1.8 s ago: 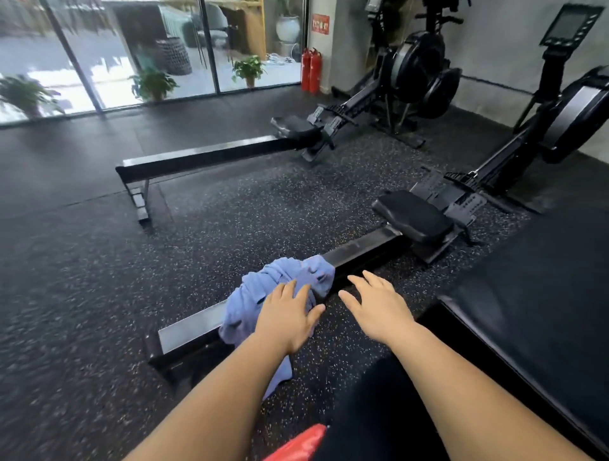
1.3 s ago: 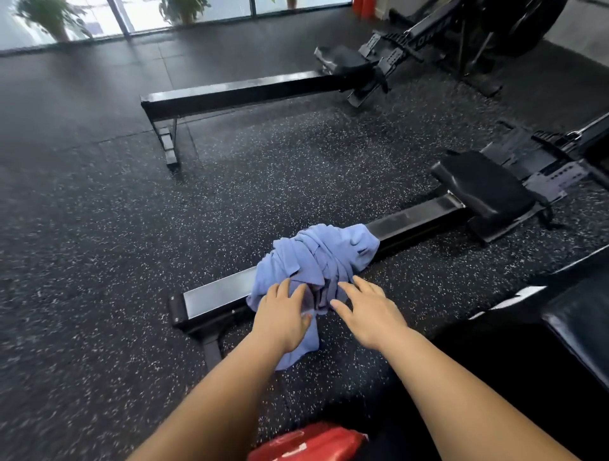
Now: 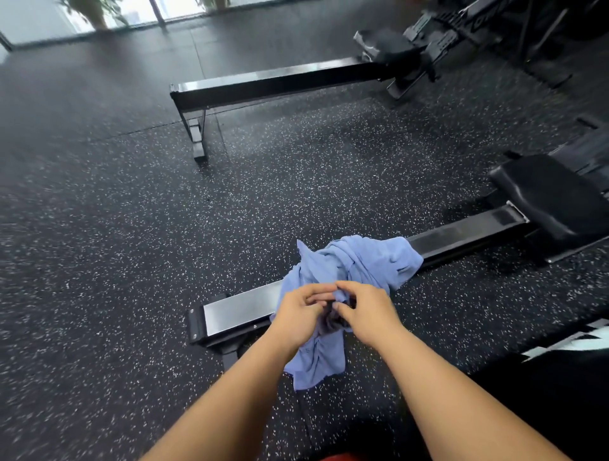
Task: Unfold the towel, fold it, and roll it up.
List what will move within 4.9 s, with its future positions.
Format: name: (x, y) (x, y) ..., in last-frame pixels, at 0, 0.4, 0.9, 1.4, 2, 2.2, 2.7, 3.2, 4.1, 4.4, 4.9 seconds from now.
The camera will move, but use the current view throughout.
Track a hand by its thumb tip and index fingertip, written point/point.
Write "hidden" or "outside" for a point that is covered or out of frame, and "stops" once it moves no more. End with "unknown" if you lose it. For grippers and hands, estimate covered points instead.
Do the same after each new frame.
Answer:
light blue towel: (328, 304) (338, 302) (399, 340) (594, 369) outside outside hidden outside outside outside outside
left hand: (313, 312)/(332, 296) (322, 297)/(325, 267) (374, 297)/(374, 291) (605, 310)/(589, 289) unknown
right hand: (335, 304)/(335, 281) (358, 288)/(347, 281) (500, 296)/(474, 288) outside unknown

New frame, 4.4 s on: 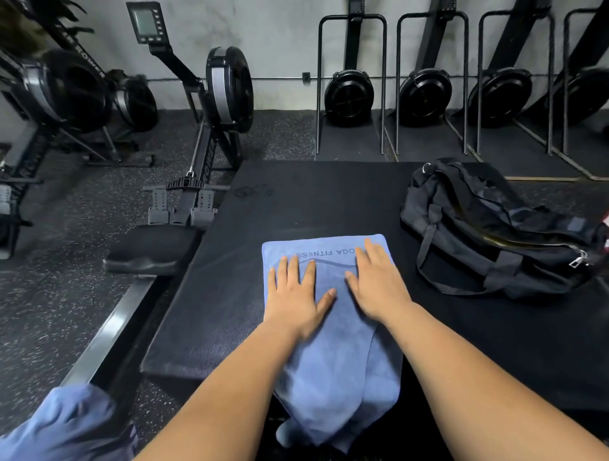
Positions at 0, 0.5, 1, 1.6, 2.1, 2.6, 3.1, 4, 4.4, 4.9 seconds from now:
light blue towel: (338, 328) (337, 319) (338, 337) (337, 357) (345, 353) (342, 345) (341, 338) (339, 332) stops
left hand: (331, 288)/(309, 261) (330, 281)/(317, 257) (320, 352)/(315, 305) (300, 398)/(292, 380) (289, 340)/(283, 335) (297, 394)/(295, 366) (283, 320)/(277, 318) (270, 337)/(264, 336) (254, 351)/(270, 343) (281, 383)/(277, 348)
right hand: (349, 271)/(362, 247) (361, 262)/(369, 255) (361, 352)/(367, 300) (399, 385)/(396, 370) (412, 344)/(424, 342) (399, 386)/(403, 368) (402, 325)/(422, 328) (402, 349)/(419, 346) (412, 343)/(405, 344) (404, 380)/(416, 373)

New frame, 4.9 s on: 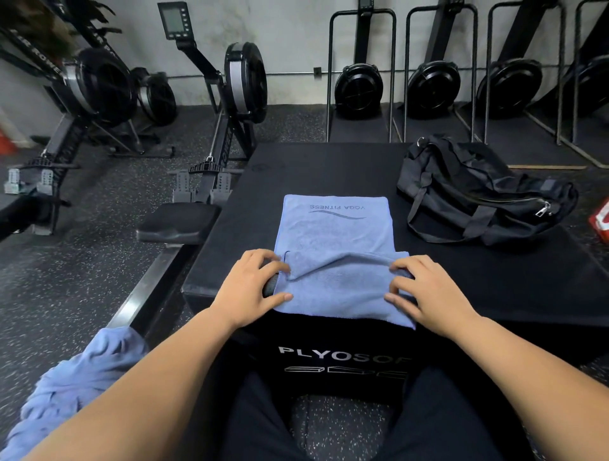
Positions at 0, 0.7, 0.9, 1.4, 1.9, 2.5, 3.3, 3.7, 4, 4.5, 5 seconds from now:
light blue towel: (339, 259) (338, 253) (339, 245) (339, 236) (336, 237) (348, 265) (351, 270) (349, 269) (348, 270) (348, 267) (352, 259)
left hand: (291, 298)/(288, 273) (288, 303)/(288, 288) (287, 284)/(283, 284) (282, 223)/(281, 229) (298, 240)/(297, 232) (305, 268)/(306, 262) (289, 212)/(291, 215) (289, 212)/(290, 218) (291, 214)/(291, 214) (291, 211)/(290, 212) (289, 207)/(292, 200)
right hand: (388, 297)/(398, 293) (397, 306)/(407, 301) (401, 284)/(412, 287) (395, 229)/(396, 227) (374, 242)/(372, 237) (393, 270)/(391, 266) (403, 212)/(402, 216) (399, 214)/(398, 217) (398, 215)/(400, 217) (399, 210)/(400, 212) (409, 204)/(408, 202)

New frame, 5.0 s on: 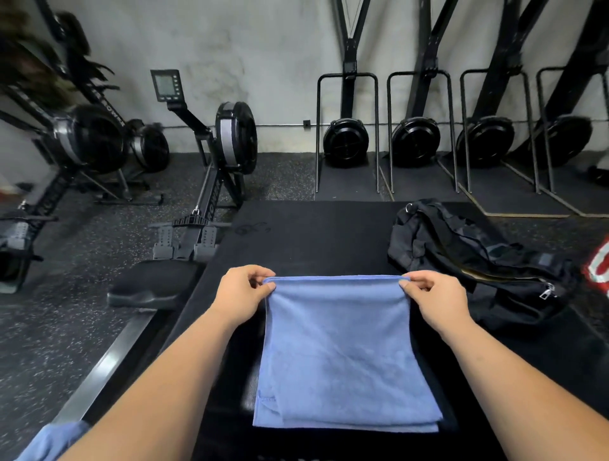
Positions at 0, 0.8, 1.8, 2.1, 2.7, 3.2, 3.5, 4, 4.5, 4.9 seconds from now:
light blue towel: (343, 352) (345, 260) (341, 279) (336, 298) (329, 381) (329, 359) (327, 353) (325, 345) (328, 351) (329, 358)
left hand: (271, 288)/(274, 281) (226, 188)/(229, 192) (207, 192)/(205, 192) (153, 184)/(153, 202) (238, 309)/(241, 311) (292, 308)/(272, 280) (306, 330)/(287, 300) (316, 339)/(305, 314) (300, 413)/(303, 362) (298, 450)/(292, 387)
right hand: (403, 285)/(402, 283) (479, 185)/(483, 182) (486, 188)/(489, 189) (538, 173)/(558, 178) (407, 295)/(406, 295) (357, 300)/(370, 275) (340, 324)/(353, 300) (328, 341)/(337, 315) (361, 400)/(356, 356) (372, 431)/(375, 395)

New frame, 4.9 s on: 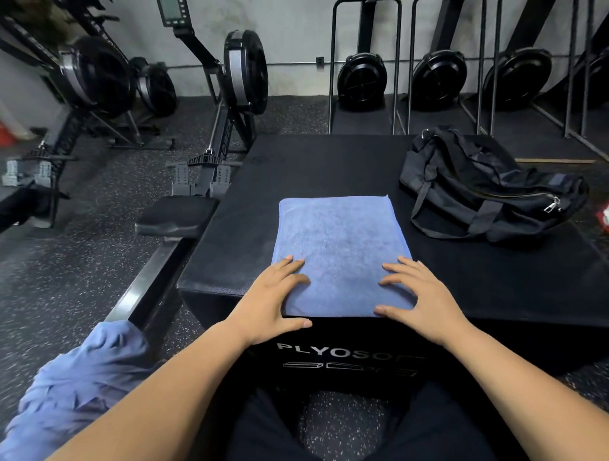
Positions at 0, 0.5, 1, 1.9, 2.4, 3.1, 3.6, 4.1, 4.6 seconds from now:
light blue towel: (341, 255) (342, 255) (342, 245) (346, 250) (344, 244) (342, 236) (341, 236) (342, 243) (342, 242)
left hand: (313, 322)/(308, 279) (294, 319)/(303, 289) (282, 275)/(286, 270) (273, 240)/(267, 262) (277, 242)/(281, 234) (288, 236)/(282, 213) (283, 246)/(279, 219) (325, 236)/(322, 219) (333, 245)/(315, 218)
right hand: (376, 308)/(380, 285) (390, 294)/(394, 294) (400, 279)/(400, 276) (414, 241)/(417, 251) (412, 241)/(405, 231) (406, 229)/(400, 206) (407, 246)/(399, 222) (344, 242)/(354, 219) (344, 237)/(352, 216)

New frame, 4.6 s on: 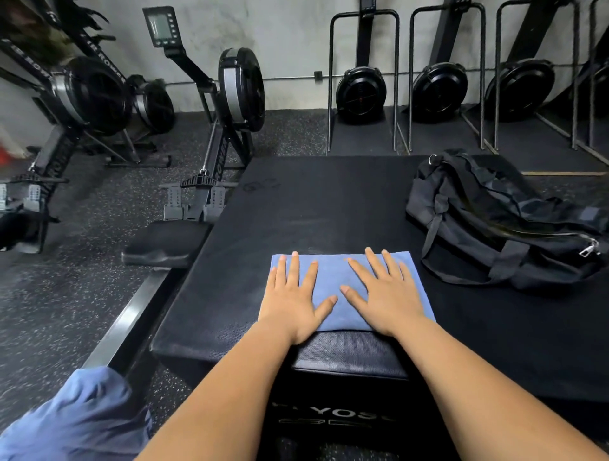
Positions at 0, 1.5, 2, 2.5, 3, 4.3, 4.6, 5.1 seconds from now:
light blue towel: (343, 291) (358, 282) (348, 282) stops
left hand: (333, 295)/(312, 261) (310, 301)/(302, 273) (323, 321)/(318, 284) (323, 325)/(323, 295) (313, 327)/(323, 311) (310, 318)/(310, 319) (311, 318)/(303, 331) (312, 320)/(312, 319)
right hand: (346, 286)/(354, 257) (331, 284)/(345, 260) (335, 296)/(346, 266) (375, 332)/(376, 292) (380, 349)/(378, 329) (388, 327)/(393, 323) (391, 326)/(401, 334) (393, 324)/(393, 320)

